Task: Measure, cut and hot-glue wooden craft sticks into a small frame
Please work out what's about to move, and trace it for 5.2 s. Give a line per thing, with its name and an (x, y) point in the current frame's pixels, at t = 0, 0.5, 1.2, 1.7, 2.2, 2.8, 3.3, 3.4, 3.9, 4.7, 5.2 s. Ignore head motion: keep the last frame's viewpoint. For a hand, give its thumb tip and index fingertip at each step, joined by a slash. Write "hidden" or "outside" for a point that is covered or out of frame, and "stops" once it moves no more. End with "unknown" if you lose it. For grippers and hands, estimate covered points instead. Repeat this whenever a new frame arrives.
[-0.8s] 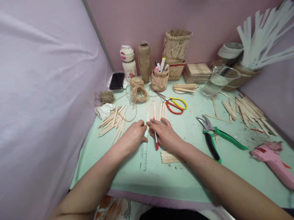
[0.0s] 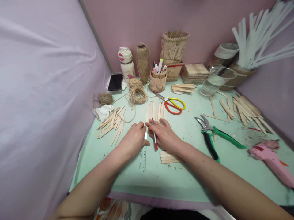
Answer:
red and silver pen: (154, 135) (154, 135) (154, 135) (155, 135) (154, 134) (154, 134) (154, 134) (154, 134) (155, 134) (158, 120) (154, 130)
right hand: (152, 132)/(146, 130) (152, 132)/(147, 133) (152, 132)/(145, 128) (152, 132)/(145, 129) (152, 132)/(146, 131) (152, 132)/(146, 130) (152, 132)/(146, 130) (152, 132)/(146, 131) (151, 132)/(146, 128) (151, 120)/(148, 121) (148, 127)/(144, 124)

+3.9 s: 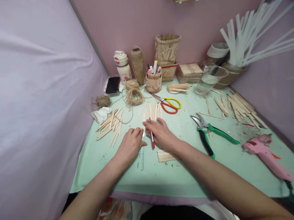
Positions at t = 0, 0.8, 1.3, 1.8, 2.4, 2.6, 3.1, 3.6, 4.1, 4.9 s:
red and silver pen: (152, 134) (154, 120) (151, 130) stops
right hand: (149, 132)/(143, 128) (147, 120)/(145, 121) (145, 127)/(141, 125) stops

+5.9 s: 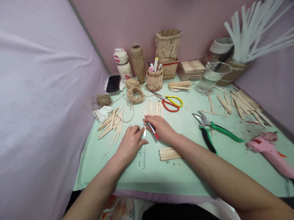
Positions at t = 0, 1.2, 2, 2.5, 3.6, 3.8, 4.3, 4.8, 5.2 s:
red and silver pen: (152, 127) (152, 127) (152, 127) (155, 116) (153, 118) (156, 116) (153, 127) (153, 131) (152, 131)
wooden craft stick: (145, 123) (145, 123) (145, 123) (145, 120) (145, 120) (145, 120) (145, 119) (145, 119) (143, 117)
right hand: (147, 126)/(143, 123) (147, 126)/(143, 123) (147, 125)/(143, 123) (147, 120)/(147, 125) (147, 122)/(147, 127) (149, 121)/(149, 126) (149, 124)/(144, 122) (150, 127)/(145, 124) (150, 126)/(142, 122)

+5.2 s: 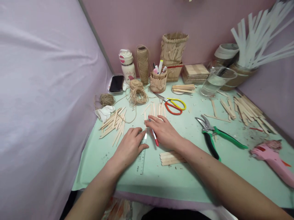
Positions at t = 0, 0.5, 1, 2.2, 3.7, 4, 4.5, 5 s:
clear plastic ruler: (142, 153) (142, 153) (143, 152) (144, 149) (143, 147) stops
red and silver pen: (154, 133) (163, 133) (157, 139) stops
right hand: (152, 128)/(144, 123) (160, 129)/(152, 126) (154, 136)/(148, 129) stops

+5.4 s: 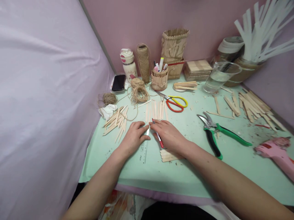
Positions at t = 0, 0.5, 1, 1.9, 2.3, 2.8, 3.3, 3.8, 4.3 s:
clear plastic ruler: (144, 143) (144, 143) (144, 143) (145, 143) (145, 143) (145, 143) (144, 143) (142, 146) (139, 138)
red and silver pen: (158, 134) (157, 134) (158, 134) (158, 114) (157, 116) (157, 116) (159, 115) (159, 116) (190, 110)
left hand: (150, 136)/(150, 127) (150, 136)/(150, 127) (150, 136)/(150, 127) (150, 136)/(150, 127) (150, 136)/(151, 126) (150, 136)/(151, 126) (149, 136)/(150, 127) (147, 138)/(146, 122) (146, 133)/(142, 120)
right hand: (154, 132)/(148, 126) (154, 132)/(148, 126) (155, 132)/(148, 126) (151, 117)/(149, 121) (150, 119)/(150, 125) (150, 119)/(149, 125) (153, 117)/(152, 123) (152, 118)/(152, 123) (180, 104)/(172, 103)

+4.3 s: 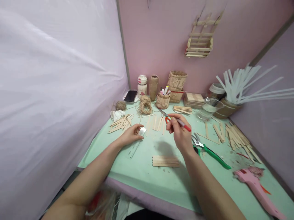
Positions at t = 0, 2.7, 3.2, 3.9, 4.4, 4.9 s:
red and silver pen: (179, 122) (176, 132) (177, 132) (179, 132) (176, 132) (176, 136)
wooden craft stick: (148, 123) (148, 123) (151, 123) (155, 123) hidden hidden
wooden craft stick: (150, 127) (150, 127) (153, 126) (158, 124) stops
left hand: (144, 138)/(144, 127) (152, 126)/(149, 123) unknown
right hand: (172, 117)/(168, 116) (177, 132)/(170, 127) (178, 131)/(171, 126) (182, 130)/(174, 125) (178, 130)/(171, 127) (179, 134)/(172, 129)

